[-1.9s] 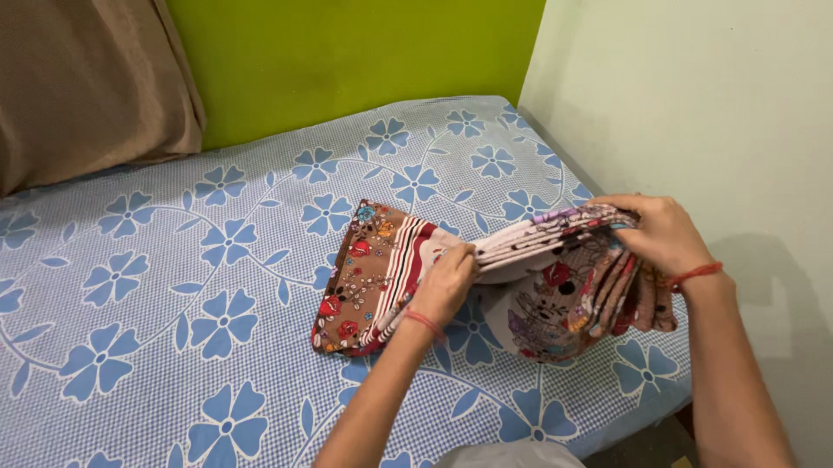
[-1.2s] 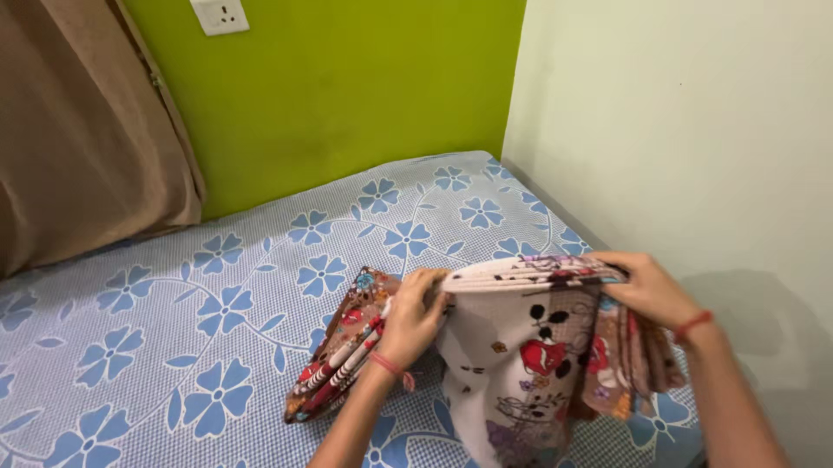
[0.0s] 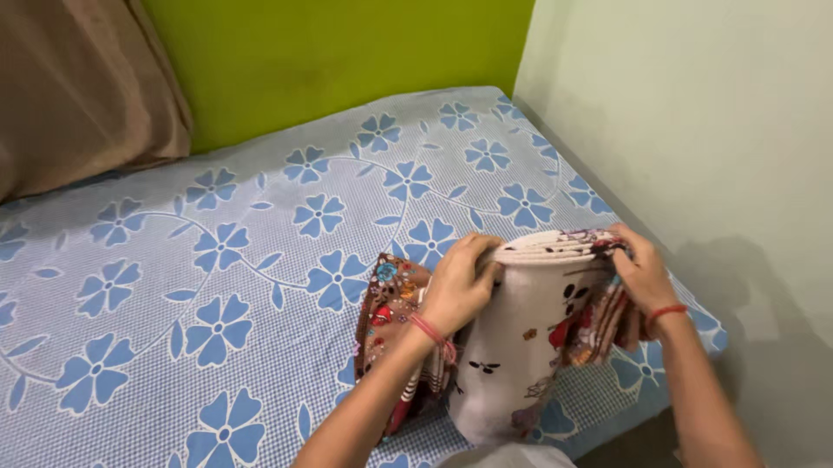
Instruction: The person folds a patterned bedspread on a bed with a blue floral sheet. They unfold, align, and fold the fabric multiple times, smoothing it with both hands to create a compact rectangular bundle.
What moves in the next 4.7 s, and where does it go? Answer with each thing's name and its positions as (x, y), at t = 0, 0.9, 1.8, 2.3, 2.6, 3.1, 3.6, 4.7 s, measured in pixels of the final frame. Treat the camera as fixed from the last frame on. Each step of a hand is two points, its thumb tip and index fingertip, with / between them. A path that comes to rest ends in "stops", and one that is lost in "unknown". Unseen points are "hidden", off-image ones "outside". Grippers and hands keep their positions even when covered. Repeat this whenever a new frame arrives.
floral patterned bedspread: (505, 331) (501, 361) (505, 308) (503, 299) (463, 262) (401, 263) (371, 237) (337, 284)
left hand: (496, 266)/(500, 245) (522, 285)/(524, 263) (458, 269)/(452, 233) (389, 299)/(382, 266) (284, 237)/(283, 209) (176, 287)/(153, 258) (171, 239)/(173, 228) (164, 415)/(165, 402)
right hand: (616, 250)/(607, 232) (535, 292)/(536, 262) (561, 232)/(561, 213) (561, 233)/(566, 215) (582, 175)/(595, 154) (554, 199)/(560, 179) (467, 179)/(469, 156) (501, 331)/(479, 283)

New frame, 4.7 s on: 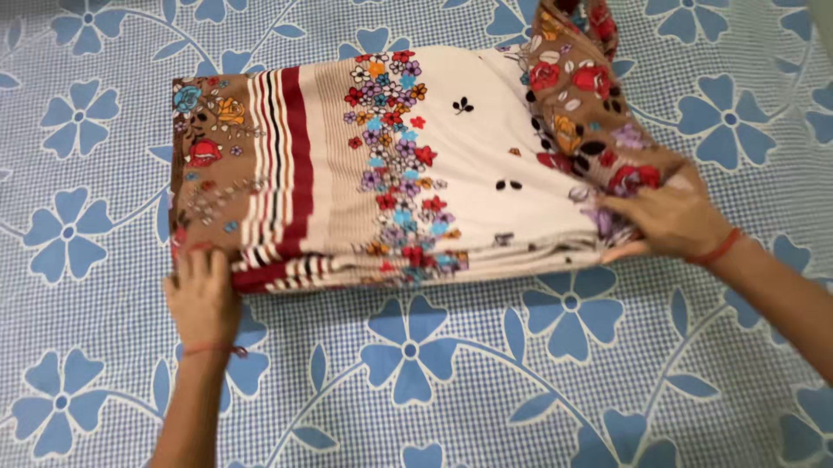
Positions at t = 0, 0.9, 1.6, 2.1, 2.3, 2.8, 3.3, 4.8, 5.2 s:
floral patterned bedspread: (416, 166) (419, 156) (419, 172) (450, 173) (463, 163) (477, 157) (486, 161) (575, 145) (568, 151)
left hand: (223, 273)/(223, 261) (162, 252)/(160, 238) (302, 281)/(313, 262) (686, 279)/(688, 246) (681, 269)/(672, 251) (677, 258)/(686, 229) (682, 262)/(688, 246) (681, 251)/(678, 258) (677, 259)/(681, 265)
right hand: (610, 265)/(598, 198) (740, 192)/(745, 172) (730, 292)/(669, 301) (686, 259)/(677, 244) (685, 261)/(674, 246) (659, 279)/(663, 261) (660, 272)/(666, 262) (646, 276)/(652, 272) (651, 272)/(655, 269)

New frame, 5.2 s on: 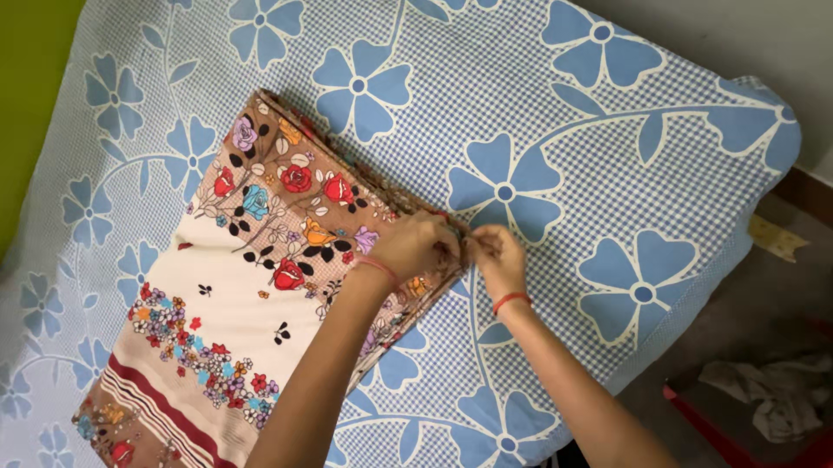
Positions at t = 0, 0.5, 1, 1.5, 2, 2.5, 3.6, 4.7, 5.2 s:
floral patterned bedspread: (237, 309) (237, 301) (233, 300) (235, 307) (240, 317) (235, 308) (216, 322) (244, 325) (243, 330)
left hand: (443, 255)/(451, 256) (441, 237)/(460, 219) (412, 259)/(423, 245) (429, 257)/(444, 250) (432, 253)/(445, 242) (418, 259)/(435, 248) (438, 263)/(436, 241) (327, 388)/(312, 376) (308, 393)/(307, 381)
right hand: (467, 243)/(473, 234) (466, 242)/(476, 231) (470, 254)/(473, 240) (452, 263)/(462, 247) (465, 248)/(456, 245) (451, 263)/(458, 259) (459, 252)/(455, 254) (479, 244)/(478, 242) (480, 227)/(483, 226)

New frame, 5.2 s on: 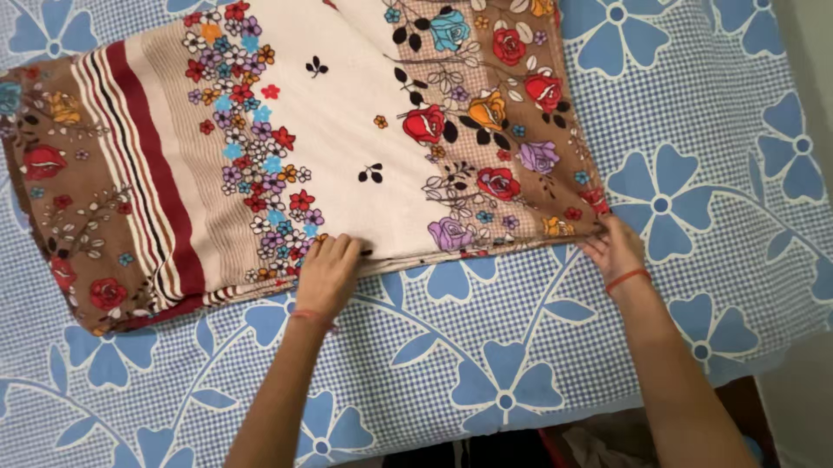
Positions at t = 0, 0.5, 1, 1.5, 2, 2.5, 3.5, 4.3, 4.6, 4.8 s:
floral patterned bedspread: (306, 149) (292, 160) (319, 157) (317, 154) (274, 157) (243, 166) (155, 215) (133, 214) (209, 169) (201, 188)
left hand: (354, 261)/(362, 248) (339, 273)/(334, 253) (300, 281)/(293, 266) (209, 319)/(192, 303) (107, 349)/(95, 329) (76, 344)/(48, 321) (87, 334)/(143, 299) (113, 358)/(92, 351) (104, 322)/(116, 309) (86, 302)/(81, 294)
right hand: (607, 216)/(595, 216) (607, 208)/(597, 212) (618, 203)/(618, 219) (526, 227)/(548, 210) (338, 281)/(318, 238) (311, 296)/(300, 251) (34, 262)/(28, 235) (77, 269)/(64, 237) (110, 288)/(108, 269) (121, 273)/(121, 260)

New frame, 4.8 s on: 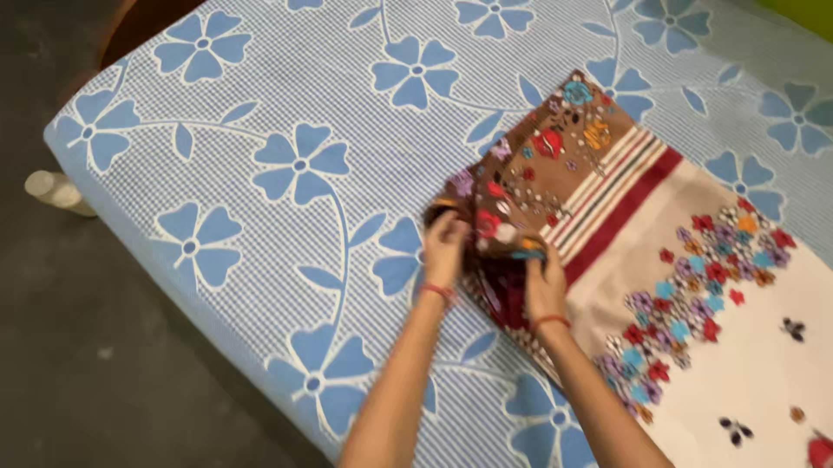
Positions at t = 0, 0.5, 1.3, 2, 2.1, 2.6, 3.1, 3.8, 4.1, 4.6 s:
floral patterned bedspread: (716, 319) (667, 277) (657, 248) (696, 266) (701, 272) (731, 284) (725, 279) (717, 283) stops
left hand: (464, 225)/(457, 211) (475, 243)/(456, 221) (484, 225)/(487, 237) (482, 242)/(490, 206) (476, 234)/(491, 200) (460, 218)/(464, 204) (468, 213)/(475, 196) (461, 209)/(468, 194) (465, 204)/(469, 188) (488, 182)/(511, 182)
right hand: (533, 253)/(532, 242) (567, 259)/(574, 245) (504, 260)/(518, 242) (579, 325)/(604, 299) (597, 324)/(605, 308) (577, 336)/(591, 320) (544, 311)/(582, 289) (566, 323)/(574, 289) (539, 318)/(565, 292) (603, 341)/(606, 302)

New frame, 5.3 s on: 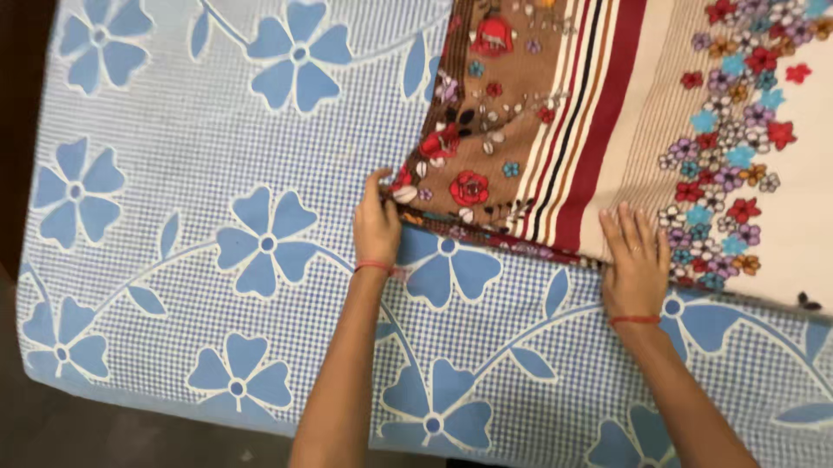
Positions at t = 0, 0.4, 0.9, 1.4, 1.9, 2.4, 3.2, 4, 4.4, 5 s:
floral patterned bedspread: (729, 143) (733, 142) (758, 156) (786, 129) (786, 129) (720, 93) (711, 24) (690, 3) outside outside
left hand: (387, 198)/(388, 169) (388, 208)/(387, 196) (385, 202)/(382, 194) (374, 218)/(365, 193) (517, 127)/(512, 90) (440, 23)/(423, 28) outside outside (531, 79)/(524, 27) (513, 164)/(492, 121)
right hand: (617, 260)/(604, 214) (626, 261)/(610, 217) (769, 295)/(791, 240) (771, 300)/(793, 250) (590, 158)/(611, 109) (529, 130)/(569, 87) (522, 131)/(553, 90) (526, 138)/(553, 98) (534, 137)/(562, 96) (533, 141)/(564, 97)

